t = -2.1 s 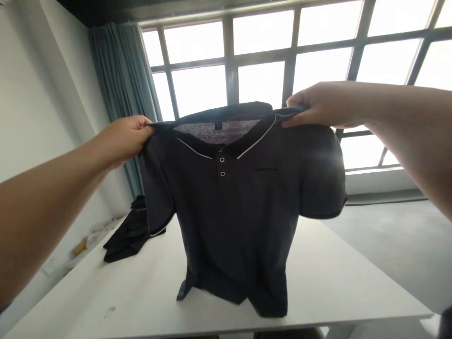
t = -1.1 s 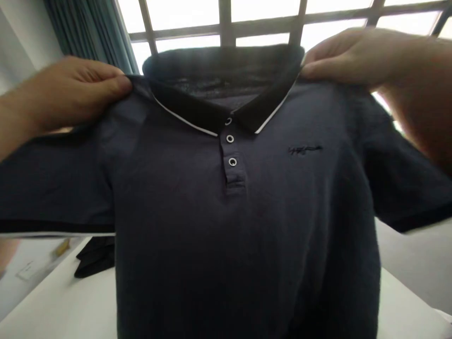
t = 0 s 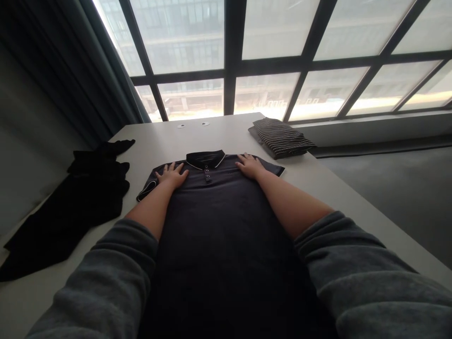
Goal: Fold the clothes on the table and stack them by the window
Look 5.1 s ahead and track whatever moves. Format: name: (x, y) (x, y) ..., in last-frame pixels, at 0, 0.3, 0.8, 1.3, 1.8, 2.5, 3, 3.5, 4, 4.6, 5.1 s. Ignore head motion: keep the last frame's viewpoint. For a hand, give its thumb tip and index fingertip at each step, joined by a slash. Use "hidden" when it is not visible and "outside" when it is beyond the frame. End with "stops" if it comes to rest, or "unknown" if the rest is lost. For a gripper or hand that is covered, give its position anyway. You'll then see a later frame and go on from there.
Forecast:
navy polo shirt: (218, 212) (218, 213) (215, 210) (217, 206) (205, 207) (207, 207) (208, 206) (210, 209) (211, 212) (212, 221) (212, 221)
left hand: (189, 170)/(182, 164) (188, 170)/(182, 163) (202, 165)/(196, 157) (205, 162)/(197, 156) (167, 178)/(160, 173) (153, 177)/(148, 170) (172, 181)/(168, 172) (172, 180)/(168, 172) (188, 204)/(190, 190) (185, 318)/(198, 280) outside/(189, 328)
right hand: (235, 162)/(238, 155) (243, 166)/(245, 158) (213, 159)/(219, 152) (213, 161)/(221, 153) (212, 161)/(219, 152) (214, 161)/(222, 152) (225, 157)/(230, 149) (252, 163)/(254, 155) (241, 173)/(240, 164) (263, 298)/(242, 261) (280, 324)/(255, 285)

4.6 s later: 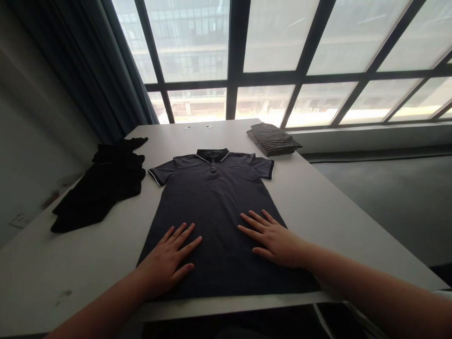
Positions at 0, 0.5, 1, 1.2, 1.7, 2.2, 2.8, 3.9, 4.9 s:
left hand: (192, 264)/(203, 238) (180, 291)/(196, 266) (184, 248)/(196, 232) (216, 194)/(217, 184) (224, 186)/(220, 176) (244, 181)/(240, 173) (259, 183)/(256, 176) (267, 194)/(268, 185) (251, 179)/(246, 170)
right hand: (251, 251)/(236, 227) (262, 267)/(245, 241) (258, 249)/(243, 229) (236, 196)/(231, 180) (231, 194)/(231, 182) (266, 168)/(273, 170) (270, 168)/(270, 168) (252, 165)/(246, 159) (263, 178)/(260, 176)

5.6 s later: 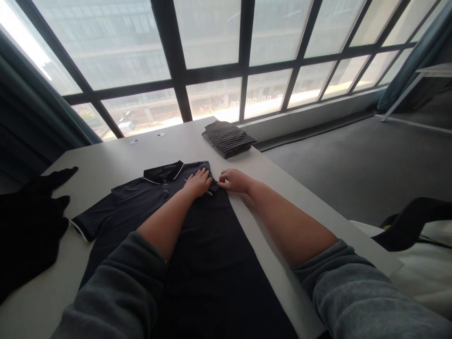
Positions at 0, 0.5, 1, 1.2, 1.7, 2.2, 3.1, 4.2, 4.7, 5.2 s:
navy polo shirt: (173, 226) (172, 225) (175, 227) (177, 224) (175, 232) (175, 232) (184, 223) (181, 226) (179, 227) (186, 224)
left hand: (212, 178)/(210, 171) (209, 165)/(206, 160) (200, 187)/(195, 175) (176, 229)/(176, 212) (187, 328)/(194, 284) outside/(241, 333) (104, 217)/(83, 210) (95, 204)/(99, 192) (94, 206)/(110, 201) (118, 217)/(118, 212)
right hand: (219, 185)/(221, 188) (221, 186)/(222, 187) (219, 186)/(221, 185) (213, 185)/(211, 184) (190, 235)/(179, 220) (210, 226)/(199, 212) (114, 227)/(123, 209) (103, 248)/(107, 232) (128, 200)/(121, 200) (127, 213)/(132, 203)

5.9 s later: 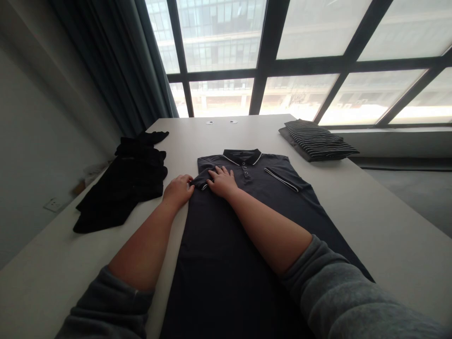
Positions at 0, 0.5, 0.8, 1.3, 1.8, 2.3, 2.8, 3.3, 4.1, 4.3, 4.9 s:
left hand: (191, 185)/(192, 181) (190, 184)/(189, 184) (192, 185)/(191, 184) (191, 186)/(193, 184) (193, 184)/(195, 180) (210, 192)/(204, 179) (211, 196)/(204, 183) (215, 203)/(203, 188) (208, 283)/(211, 249) (199, 286)/(202, 253) (195, 279)/(197, 250)
right hand: (206, 180)/(208, 171) (205, 180)/(207, 172) (205, 164)/(208, 159) (203, 158)/(205, 158) (200, 155)/(202, 154) (201, 165)/(202, 156) (197, 170)/(196, 161) (208, 159)/(207, 157) (211, 161)/(212, 157) (214, 164)/(216, 153) outside/(240, 302)

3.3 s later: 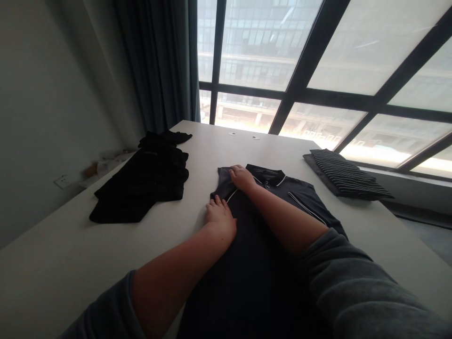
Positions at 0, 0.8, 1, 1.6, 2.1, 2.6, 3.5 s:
navy polo shirt: (257, 224) (258, 235) stops
left hand: (234, 218)/(223, 200) (222, 313)/(228, 271) (211, 314)/(217, 274) (207, 304)/(211, 268) (204, 301)/(208, 265) (194, 303)/(199, 269) (184, 320)/(185, 291)
right hand: (230, 170)/(228, 167) (233, 172)/(234, 168) (237, 176)/(239, 166) outside outside/(342, 301) outside/(341, 300) (313, 248)/(311, 229)

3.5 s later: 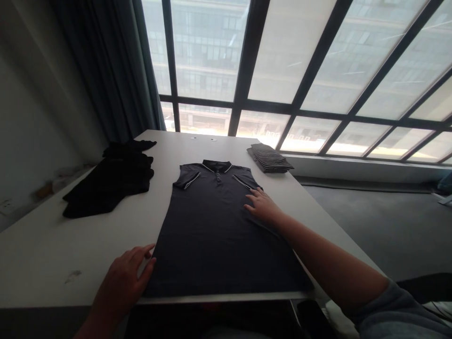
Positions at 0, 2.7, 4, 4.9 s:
navy polo shirt: (215, 213) (228, 205) (235, 208) (234, 211)
left hand: (153, 259)/(155, 248) (211, 257)/(215, 236) (196, 264)/(205, 244) (191, 247)/(191, 236)

